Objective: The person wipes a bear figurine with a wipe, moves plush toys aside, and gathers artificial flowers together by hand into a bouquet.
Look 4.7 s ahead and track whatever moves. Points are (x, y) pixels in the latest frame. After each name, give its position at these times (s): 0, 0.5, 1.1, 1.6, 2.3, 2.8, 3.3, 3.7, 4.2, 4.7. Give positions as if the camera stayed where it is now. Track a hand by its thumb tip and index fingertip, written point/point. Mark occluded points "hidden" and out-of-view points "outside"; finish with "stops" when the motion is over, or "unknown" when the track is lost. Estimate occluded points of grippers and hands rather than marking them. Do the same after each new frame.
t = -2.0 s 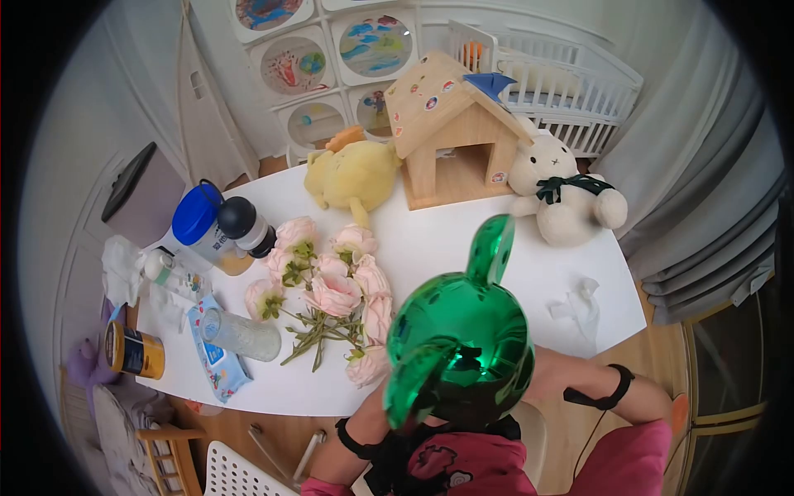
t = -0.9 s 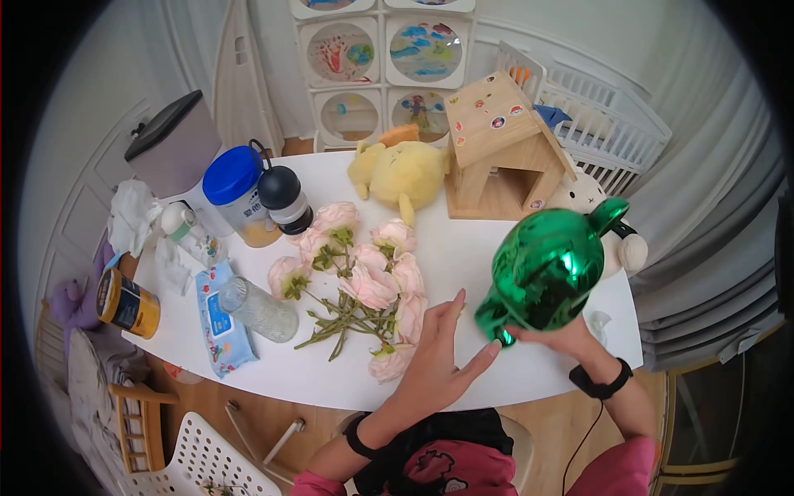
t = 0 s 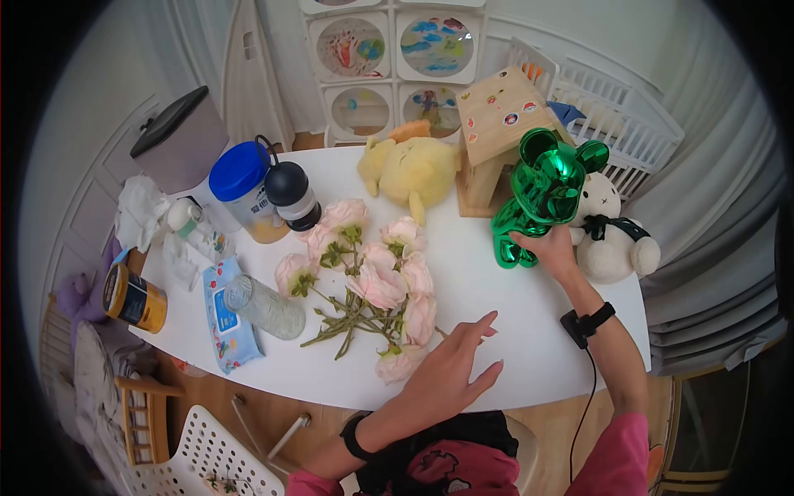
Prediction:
shiny green bear figurine: (541, 198) (540, 196) (539, 195) (541, 196) (541, 196) (543, 195) (543, 194) (550, 195) (582, 187) (582, 187)
yellow plush dog: (413, 171) (413, 171) (424, 169) (425, 165) (419, 169) (436, 148) (435, 94) (488, 207) (532, 275) (514, 279)
left hand: (500, 368)/(494, 315) (479, 232)/(471, 210) (425, 191)/(399, 162) (415, 168)/(412, 166) (423, 187)/(412, 170) (436, 139)/(420, 143) (418, 45)/(400, 67) (449, 120)/(429, 157) (529, 249)/(506, 285) (496, 245)/(468, 241)
right hand: (514, 237)/(528, 206) (514, 236)/(529, 204) (513, 238)/(533, 201) (516, 234)/(532, 202) (515, 234)/(538, 198) (516, 234)/(538, 196) (515, 238)/(545, 196) (521, 247)/(556, 204) (513, 329)/(527, 264) (531, 315)/(521, 276)

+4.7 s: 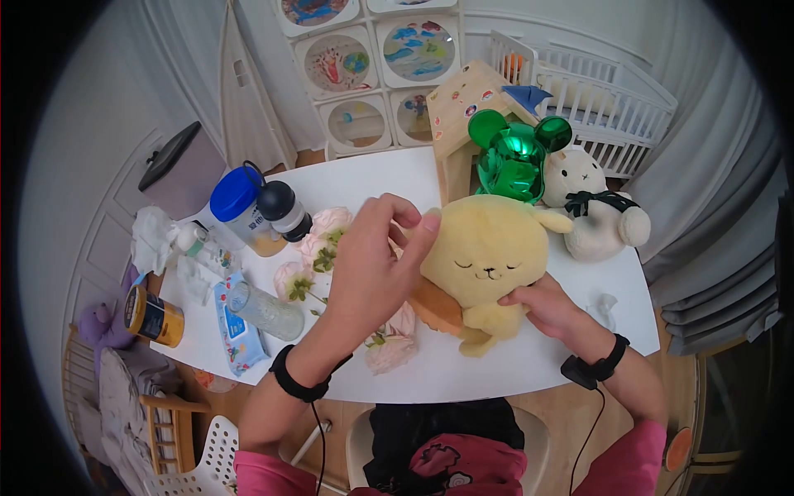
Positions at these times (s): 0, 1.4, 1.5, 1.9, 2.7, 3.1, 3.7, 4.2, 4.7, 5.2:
shiny green bear figurine: (514, 159) (521, 159) (523, 161) (529, 169) (526, 156) stops
yellow plush dog: (486, 264) (464, 230) (465, 228) (463, 216) (456, 213) (460, 222) (513, 239) (505, 249) (496, 249) (485, 244)
white plush rabbit: (587, 203) (587, 203) (587, 203) (587, 203) (587, 203) (588, 202) (591, 208) (639, 208) (596, 209) (596, 207)
left hand: (435, 228)/(415, 229) (455, 258)/(441, 179) (455, 254)/(441, 176) (454, 234)/(438, 164) (444, 228)/(423, 163) (442, 242)/(433, 169) (487, 266)/(498, 187) (482, 278)/(474, 199) (476, 272)/(464, 193) (461, 259)/(458, 188)
right hand: (503, 297)/(494, 260) (497, 207)/(526, 179) (499, 205)/(529, 177) (497, 215)/(529, 176) (538, 238)/(554, 194) (620, 213)/(641, 213) (598, 247)/(602, 223) (618, 261)/(627, 237) (586, 269)/(600, 224) (579, 258)/(593, 220)

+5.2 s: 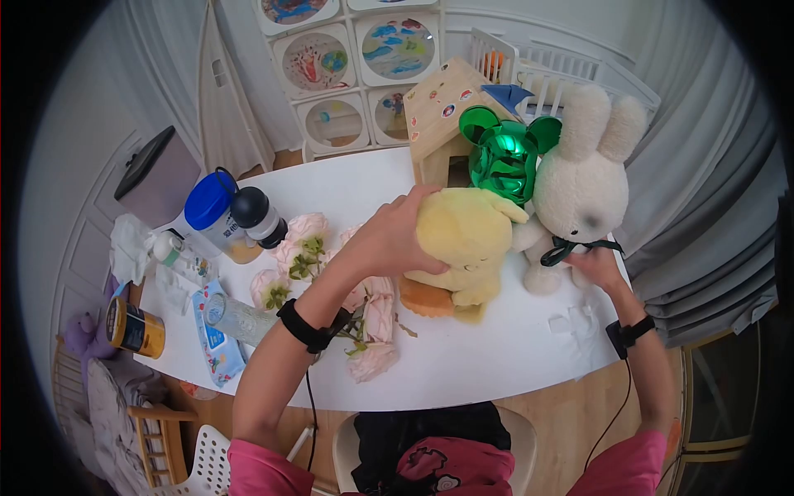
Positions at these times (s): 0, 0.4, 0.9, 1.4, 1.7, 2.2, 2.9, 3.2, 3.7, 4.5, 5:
white plush rabbit: (578, 208) (579, 210) (572, 229) (576, 223) stops
pink artificial rose: (348, 290) (348, 290) (348, 290) (348, 290) (348, 290) (348, 290) (348, 290) (348, 290) (348, 290) (336, 269) (328, 261)
left hand: (440, 266)/(435, 191) (436, 266)/(432, 190) (448, 280)/(441, 197) (449, 281)/(441, 191) (447, 288)/(440, 188) (423, 329)/(415, 226) (347, 378)/(333, 339) (232, 344)/(196, 343) (248, 330)/(202, 330) (293, 330)/(287, 317) (280, 304)/(278, 299)
right hand: (561, 259)/(575, 221) (560, 257)/(572, 226) (557, 287)/(564, 250) (564, 291)/(576, 248) (575, 296)/(593, 247) (580, 360)/(597, 336) (605, 319)/(618, 291) (410, 361)/(399, 337) (340, 329)/(337, 317) (353, 330)/(348, 314) (352, 325)/(354, 311)

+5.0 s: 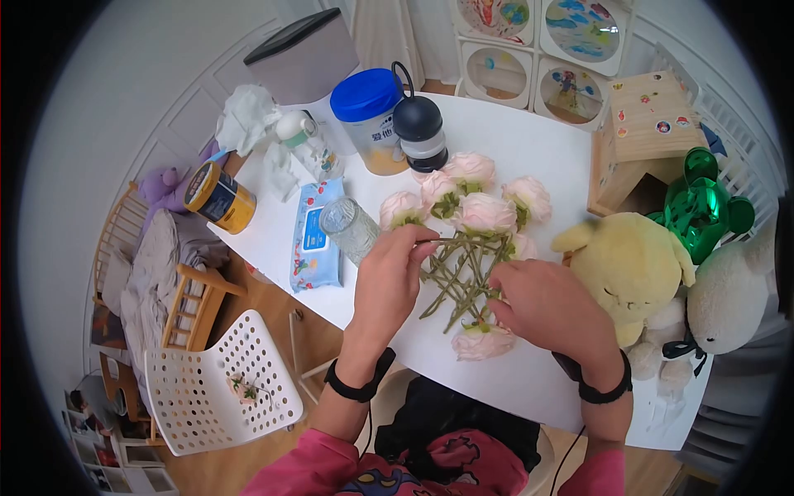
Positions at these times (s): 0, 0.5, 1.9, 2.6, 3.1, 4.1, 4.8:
pink artificial rose: (484, 215) (481, 216) (467, 191) (507, 166) (529, 155) (528, 160) (589, 184)
left hand: (427, 244)/(427, 237) (447, 278)/(436, 272) (438, 282)/(449, 267) (420, 273)/(432, 279) (432, 287)/(428, 286) (475, 315)/(472, 288) (371, 239)/(324, 191)
right hand: (500, 304)/(507, 289) (499, 241)/(505, 252) (481, 233)/(472, 227) (514, 211)/(501, 208) (524, 206)/(519, 207) (492, 219)/(478, 220) (482, 233)/(482, 223)

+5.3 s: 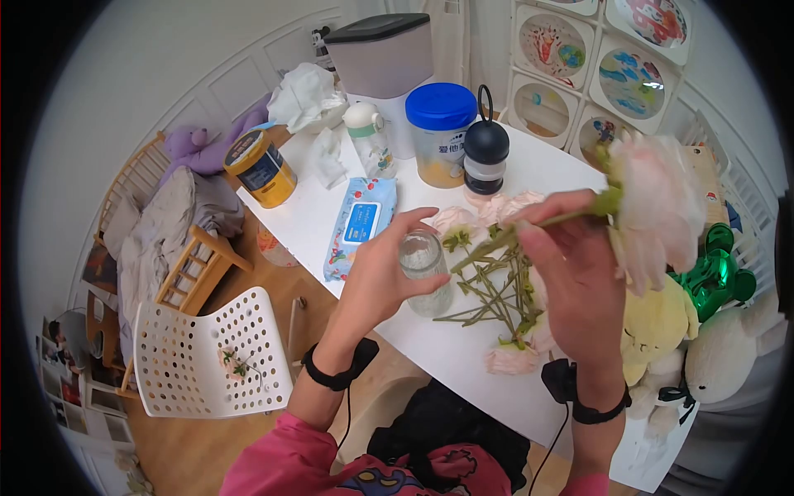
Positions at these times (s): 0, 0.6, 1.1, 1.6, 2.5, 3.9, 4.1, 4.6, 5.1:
textured glass vase: (424, 273) (437, 289) (437, 296) (442, 295) (443, 294) (454, 307) stops
pink artificial rose: (651, 211) (468, 206) (460, 192) (458, 195) (451, 196) (440, 244) (441, 245) (435, 241) (436, 239)
pink artificial rose: (519, 206) (519, 206) (519, 206) (521, 214) (584, 156) (505, 204) (492, 203) stops
left hand: (447, 279)/(432, 214) (452, 306)/(437, 245) (441, 260)/(440, 252) (445, 258)/(453, 252) (447, 260)/(446, 247) (455, 285)/(441, 244) (455, 285)/(443, 246) (461, 285)/(447, 246) (461, 281)/(449, 245)
right hand: (528, 237)/(534, 222) (435, 257)/(436, 233) (452, 249)/(451, 245) (524, 280)/(529, 284) (534, 218)/(529, 225) (475, 258)/(478, 257) (472, 257)/(475, 255) (473, 255)/(472, 258) (477, 252)/(477, 255)

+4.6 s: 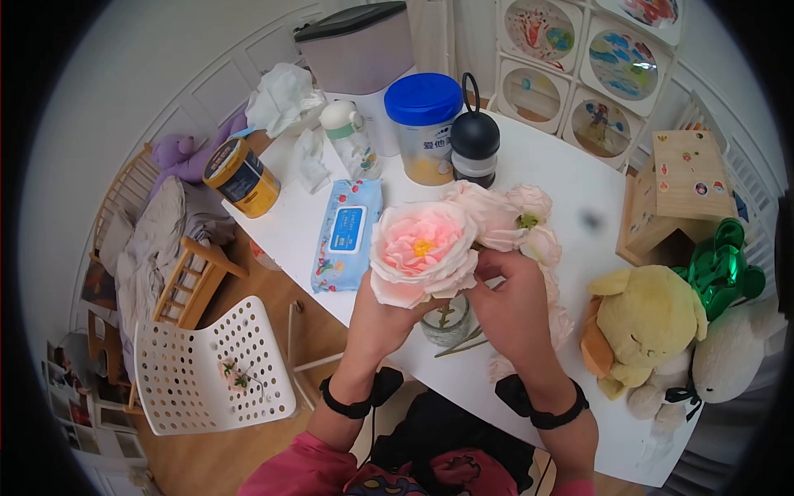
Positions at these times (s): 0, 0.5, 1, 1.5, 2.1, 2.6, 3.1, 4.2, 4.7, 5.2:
pink artificial rose: (422, 253) (422, 250) (413, 247) (409, 247) (412, 257) (421, 267) (406, 257) (419, 293) (419, 312) hidden
pink artificial rose: (484, 213) (482, 211) (489, 219) (488, 220) (491, 232) (495, 235) (500, 257) (506, 305) (502, 330) hidden
pink artificial rose: (560, 325) (560, 325) (560, 325) hidden hidden (562, 322) (571, 325) (556, 316) (565, 290) (604, 244)
left hand: (453, 300)/(436, 256) (452, 296)/(438, 256) (450, 294)/(439, 259) (451, 288)/(446, 265) (444, 298)/(433, 264) (451, 298)/(437, 262) (446, 290)/(439, 257) (453, 336)/(448, 285) (444, 341)/(445, 285) unknown
right hand: (464, 267)/(463, 270) (469, 263)/(469, 265) (538, 270)/(544, 273) (502, 314)/(498, 314) (526, 297)/(523, 299) (554, 255)/(549, 245) (585, 227)/(571, 228) (552, 265)/(568, 271) (582, 227)/(591, 245) (661, 216)/(665, 213)

